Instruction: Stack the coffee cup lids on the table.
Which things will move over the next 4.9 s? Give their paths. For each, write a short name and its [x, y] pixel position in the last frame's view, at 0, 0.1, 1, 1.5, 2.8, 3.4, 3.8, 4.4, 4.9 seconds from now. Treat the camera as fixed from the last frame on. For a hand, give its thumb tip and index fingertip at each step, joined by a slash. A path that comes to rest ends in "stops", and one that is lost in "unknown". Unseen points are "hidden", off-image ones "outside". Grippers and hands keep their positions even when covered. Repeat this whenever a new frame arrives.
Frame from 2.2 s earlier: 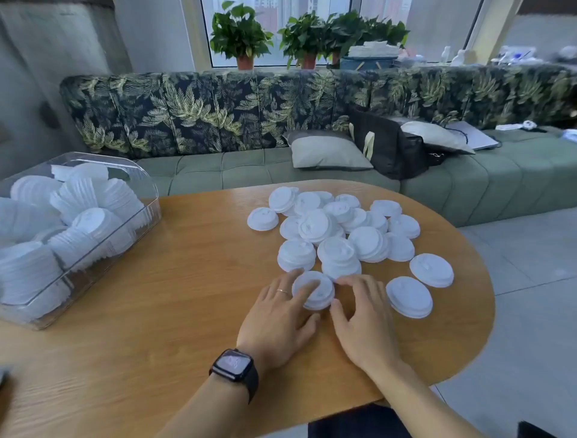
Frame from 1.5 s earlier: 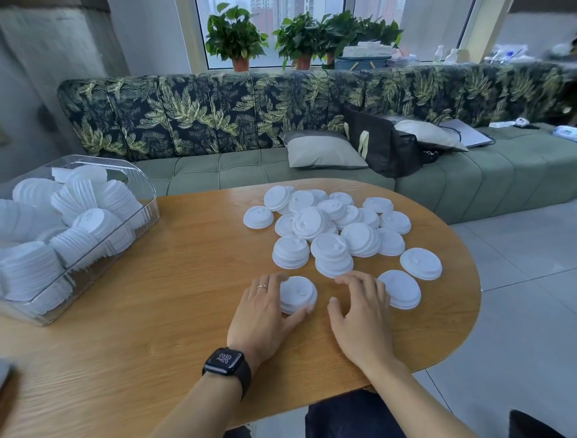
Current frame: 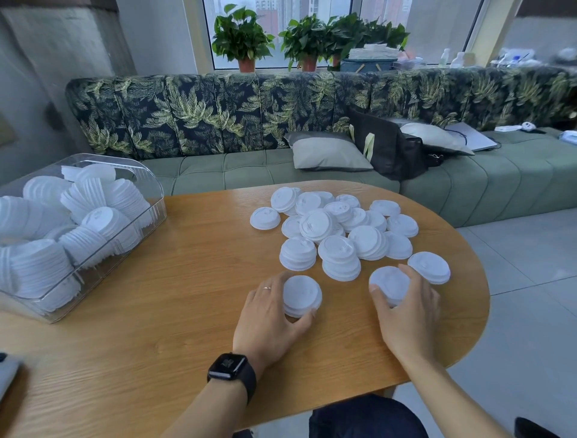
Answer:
small stack of white cup lids: [301, 294] [293, 288] [263, 279] [267, 280] [288, 291] [278, 292] [254, 283] stops
small stack of white cup lids: [389, 284] [376, 284] [301, 310] [286, 305] hidden hidden hidden hidden hidden
left hand: [315, 306]/[293, 269] [308, 298]/[283, 267] [280, 281]/[252, 264] [284, 284]/[254, 263] [305, 315]/[280, 265] [294, 318]/[277, 266] [272, 300]/[243, 262] stops
right hand: [373, 286]/[400, 266] [360, 292]/[385, 265] [303, 326]/[301, 275] [290, 321]/[297, 280] [292, 286]/[291, 275] [280, 286]/[278, 276] [305, 265]/[306, 258] [286, 248]/[311, 240] [278, 254]/[297, 233]

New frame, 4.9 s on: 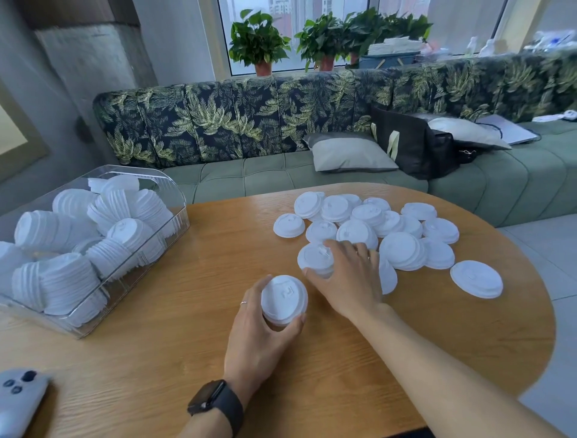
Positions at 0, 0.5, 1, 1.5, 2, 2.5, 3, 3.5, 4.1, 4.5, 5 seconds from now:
small stack of white cup lids: [284, 299] [280, 297] [287, 296] [280, 295] [302, 305] [302, 305] [291, 304] [296, 314] stops
small stack of white cup lids: [316, 258] [317, 295] [314, 303] [313, 303] hidden hidden hidden hidden hidden hidden hidden
small stack of white cup lids: [328, 271] [328, 271] [328, 271] [328, 271] [328, 271] [328, 271] [328, 271] [328, 271] [334, 266] [330, 267] [278, 303]
left hand: [304, 319]/[272, 276] [307, 313]/[270, 277] [304, 308]/[284, 284] [303, 313]/[273, 281] [324, 329]/[292, 283] [322, 332]/[293, 282] [310, 326]/[282, 280] [310, 292]/[290, 260] [343, 279]/[328, 242] [336, 284]/[322, 245] [293, 308]/[275, 272]
right hand: [306, 266]/[326, 242] [302, 313]/[321, 273] [288, 327]/[323, 267] [322, 293]/[318, 286] [327, 294]/[310, 293] [310, 301]/[301, 293] [327, 293]/[323, 285] [343, 290]/[341, 285] stops

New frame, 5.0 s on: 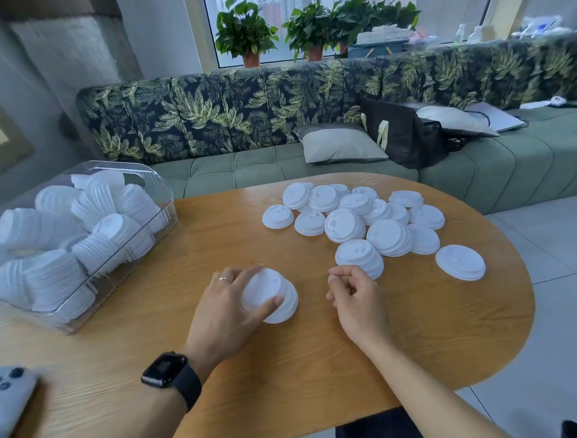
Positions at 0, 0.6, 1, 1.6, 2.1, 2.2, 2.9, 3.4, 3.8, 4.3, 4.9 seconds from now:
small stack of white cup lids: [262, 290] [277, 295] [275, 294] [280, 296] [285, 295] [286, 294] [295, 296] [299, 304] [294, 301] [282, 296] [144, 267]
left hand: [280, 296]/[263, 262] [295, 303]/[274, 263] [294, 309]/[272, 264] [299, 309]/[275, 263] [307, 323]/[284, 265] [309, 322]/[286, 266] [314, 323]/[292, 268] [312, 334]/[300, 273] [308, 330]/[300, 269] [300, 325]/[283, 260] [167, 291]/[123, 247]
right hand: [333, 276]/[329, 275] [332, 277]/[329, 276] [332, 278]/[328, 277] [329, 279]/[326, 279] [292, 293]/[293, 282] [292, 291]/[293, 283] [305, 279]/[295, 288] [292, 295]/[289, 277] [293, 291]/[293, 277] [289, 288]/[291, 276] [235, 306]/[231, 301]

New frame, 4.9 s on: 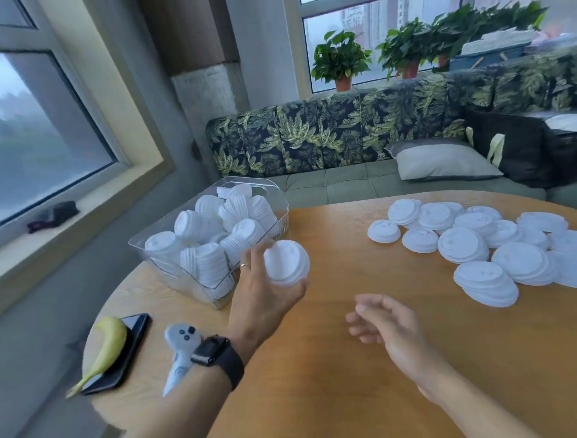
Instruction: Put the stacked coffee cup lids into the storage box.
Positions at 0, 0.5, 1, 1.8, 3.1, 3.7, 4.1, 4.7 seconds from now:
small stack of white cup lids: [286, 263] [208, 228] [217, 237] [212, 239] stops
small stack of white cup lids: [481, 277] [481, 277] [481, 277] [481, 277] [476, 279] [433, 302] [417, 289] [418, 290]
white cup lid: hidden hidden hidden hidden hidden [496, 284] [485, 284] [481, 282]
small stack of white cup lids: [495, 297] [495, 297] [495, 297] [495, 297] [495, 297] [495, 297] [477, 296] [477, 295]
left hand: [307, 284]/[276, 244] [221, 235]/[193, 220] [227, 242]/[203, 233] [339, 292]/[332, 309] [424, 298]/[417, 316] [455, 326]/[426, 271] [444, 303]/[404, 268] [444, 300]/[400, 265]
right hand: [361, 307]/[356, 303] [328, 318]/[323, 311] [322, 315]/[317, 309] [372, 305]/[367, 301] [457, 286]/[482, 263] [432, 326]/[429, 276] [464, 301]/[469, 268] [455, 296]/[487, 265]

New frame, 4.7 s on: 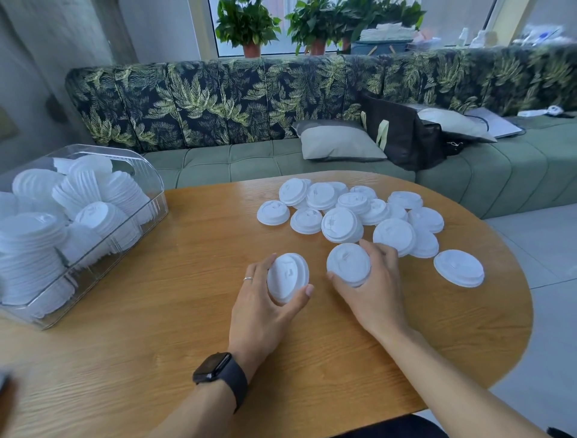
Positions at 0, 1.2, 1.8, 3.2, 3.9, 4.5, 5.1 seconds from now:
small stack of white cup lids: [288, 278] [309, 303] [309, 303] [309, 303] hidden hidden hidden
white cup lid: [348, 263] [322, 273] [306, 266] [302, 280] [305, 292] hidden hidden
small stack of white cup lids: [351, 273] [330, 271] [342, 268] [350, 268] [341, 272] [318, 273] [298, 287]
left hand: [311, 286]/[276, 251] [315, 272]/[324, 282] [278, 264]/[289, 272] [317, 298]/[287, 266] [328, 306]/[303, 251] [335, 294]/[298, 241] [309, 301]/[294, 258]
right hand: [329, 278]/[357, 245] [327, 261]/[318, 264] [337, 256]/[338, 251] [341, 260]/[346, 251] [317, 263]/[345, 251] [326, 261]/[329, 262] [327, 284]/[321, 272]

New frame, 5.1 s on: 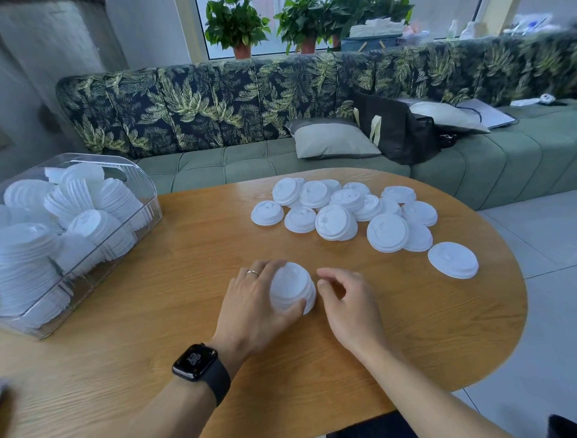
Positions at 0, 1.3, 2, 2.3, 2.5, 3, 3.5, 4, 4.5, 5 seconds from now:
small stack of white cup lids: [334, 221] [334, 221] [326, 222] [320, 232] [319, 250] [320, 273] [291, 273] [276, 273] [286, 287] [287, 287]
left hand: [304, 300]/[287, 257] [310, 313]/[282, 262] [310, 311]/[285, 260] [305, 306]/[283, 258] [299, 301]/[279, 260] [313, 311]/[290, 283] [306, 298]/[268, 253] [296, 288]/[264, 261] [303, 303]/[275, 266] [301, 300]/[278, 262]
right hand: [322, 282]/[316, 270] [324, 268]/[327, 255] [321, 235]/[331, 203] [299, 242]/[331, 212] [300, 246]/[327, 238] [300, 274]/[324, 264] [307, 271]/[312, 301] [311, 297]/[310, 262] [289, 315]/[306, 258] [298, 299]/[304, 259]

